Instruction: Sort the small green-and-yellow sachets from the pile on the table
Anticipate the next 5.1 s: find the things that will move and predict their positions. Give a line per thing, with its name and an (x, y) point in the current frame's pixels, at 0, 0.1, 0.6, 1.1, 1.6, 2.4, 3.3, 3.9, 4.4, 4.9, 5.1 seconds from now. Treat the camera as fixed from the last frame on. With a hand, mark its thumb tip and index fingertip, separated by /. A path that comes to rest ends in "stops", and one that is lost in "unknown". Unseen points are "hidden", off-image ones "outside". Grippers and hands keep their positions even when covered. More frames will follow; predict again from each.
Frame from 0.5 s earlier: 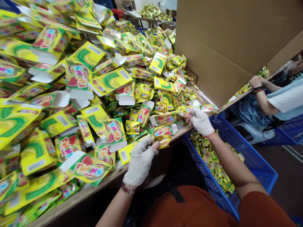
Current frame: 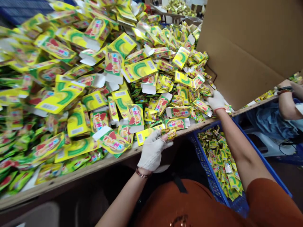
yellow-green Twins candy carton: (178, 124) (178, 124) (178, 124) (178, 124) (170, 125) (162, 136) (161, 150) (157, 151) (159, 160) (161, 176) (162, 180)
bunch of small green-and-yellow sachets: (171, 134) (169, 134) (172, 138) (171, 140) (186, 132) (174, 146) (173, 143) hidden hidden hidden hidden
left hand: (170, 134)/(166, 131) (168, 133)/(166, 132) (172, 139)/(171, 135) (170, 143)/(171, 138) (168, 123)/(171, 119) (159, 147)/(151, 125) (160, 155)/(159, 146) (162, 157)/(158, 146) (164, 161)/(157, 150) (166, 173)/(161, 164) (167, 177)/(160, 159)

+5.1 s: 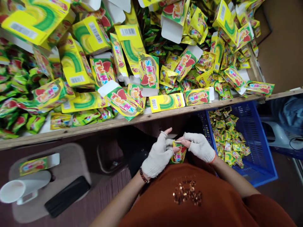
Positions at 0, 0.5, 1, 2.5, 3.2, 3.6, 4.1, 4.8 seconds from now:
yellow-green Twins candy carton: (199, 96) (199, 96) (199, 96) (199, 96) (199, 96) (199, 96) (199, 96) (206, 94)
bunch of small green-and-yellow sachets: hidden hidden hidden (226, 81) (231, 98) (212, 99) (211, 111) (236, 96)
left hand: (179, 148)/(171, 130) (177, 149)/(178, 149) (179, 107)/(180, 109) (194, 105)/(200, 99) (223, 99)/(218, 92) (211, 97)/(205, 99) (207, 111)/(204, 113) (204, 98)/(201, 93)
right hand: (181, 141)/(177, 144) (180, 151)/(178, 155) (224, 124)/(235, 133) (228, 81)/(228, 85) (239, 101)/(237, 106) (219, 104)/(213, 96) (211, 110)/(205, 106) (237, 92)/(232, 93)

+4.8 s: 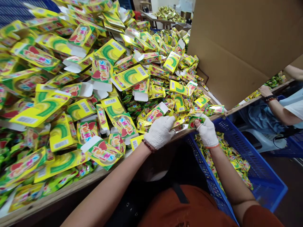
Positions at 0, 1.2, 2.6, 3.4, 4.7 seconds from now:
yellow-green Twins candy carton: (178, 124) (172, 145) (174, 149) (173, 155) (161, 192)
bunch of small green-and-yellow sachets: (196, 121) (180, 140) (179, 145) hidden hidden
left hand: (176, 128)/(173, 125) (168, 152)/(168, 141) (166, 159)/(168, 142) (167, 164)/(167, 146) (158, 188)/(153, 180)
right hand: (194, 119)/(193, 119) (178, 138)/(178, 139) (176, 151)/(174, 146) (175, 156)/(178, 158) (163, 176)/(161, 176)

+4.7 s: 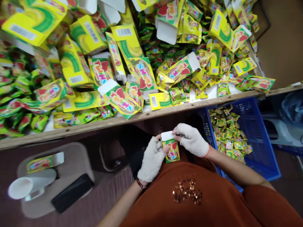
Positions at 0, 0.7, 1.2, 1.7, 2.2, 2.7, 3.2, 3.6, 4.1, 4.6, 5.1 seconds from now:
yellow-green Twins candy carton: (171, 149) (173, 149) (174, 151) (173, 150) (174, 152) stops
left hand: (171, 146)/(165, 137) (170, 146)/(170, 142) (173, 147)/(169, 141) (170, 147)/(167, 143) (172, 145)/(167, 139) (172, 145)/(173, 145) (169, 143)/(169, 143) (170, 143)/(170, 146) (170, 147)/(170, 145) (171, 149)/(172, 151) (170, 147)/(171, 150)
right hand: (176, 138)/(174, 138) (175, 143)/(175, 137) (175, 142)/(173, 142) (178, 143)/(178, 141) (176, 144)/(174, 144) (176, 141)/(176, 145) (179, 145)/(179, 142) (176, 145)/(175, 141) (179, 142)/(179, 143) (177, 148)/(177, 150) (176, 144)/(177, 147)

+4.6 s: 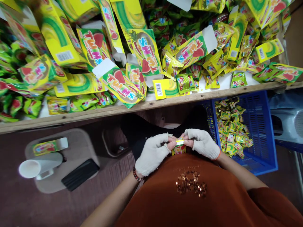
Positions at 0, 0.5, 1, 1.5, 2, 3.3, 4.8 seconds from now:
yellow-green Twins candy carton: (178, 148) (178, 146) (179, 146) (179, 146) (181, 145) (181, 145) (170, 133)
left hand: (176, 142)/(177, 143) (175, 140)/(175, 143) (176, 142)/(178, 142) (174, 145)/(178, 139) (178, 145)/(176, 134) (177, 144)/(179, 134) (166, 127)/(175, 130)
right hand: (182, 141)/(182, 143) (181, 137)/(182, 140) (183, 139)/(182, 142) (182, 141)/(179, 142) (180, 138)/(180, 141) (184, 136)/(187, 141) (189, 126)/(186, 120)

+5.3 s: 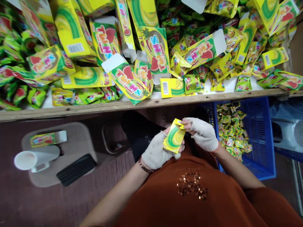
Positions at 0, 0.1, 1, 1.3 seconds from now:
yellow-green Twins candy carton: (174, 136) (174, 136) (176, 138) (180, 129)
left hand: (172, 127)/(183, 134) (172, 126)/(182, 134) (177, 126)/(186, 135) (185, 136)/(174, 115)
right hand: (189, 130)/(183, 129) (189, 132)/(182, 134) (187, 138)/(180, 133) (191, 128)/(186, 115)

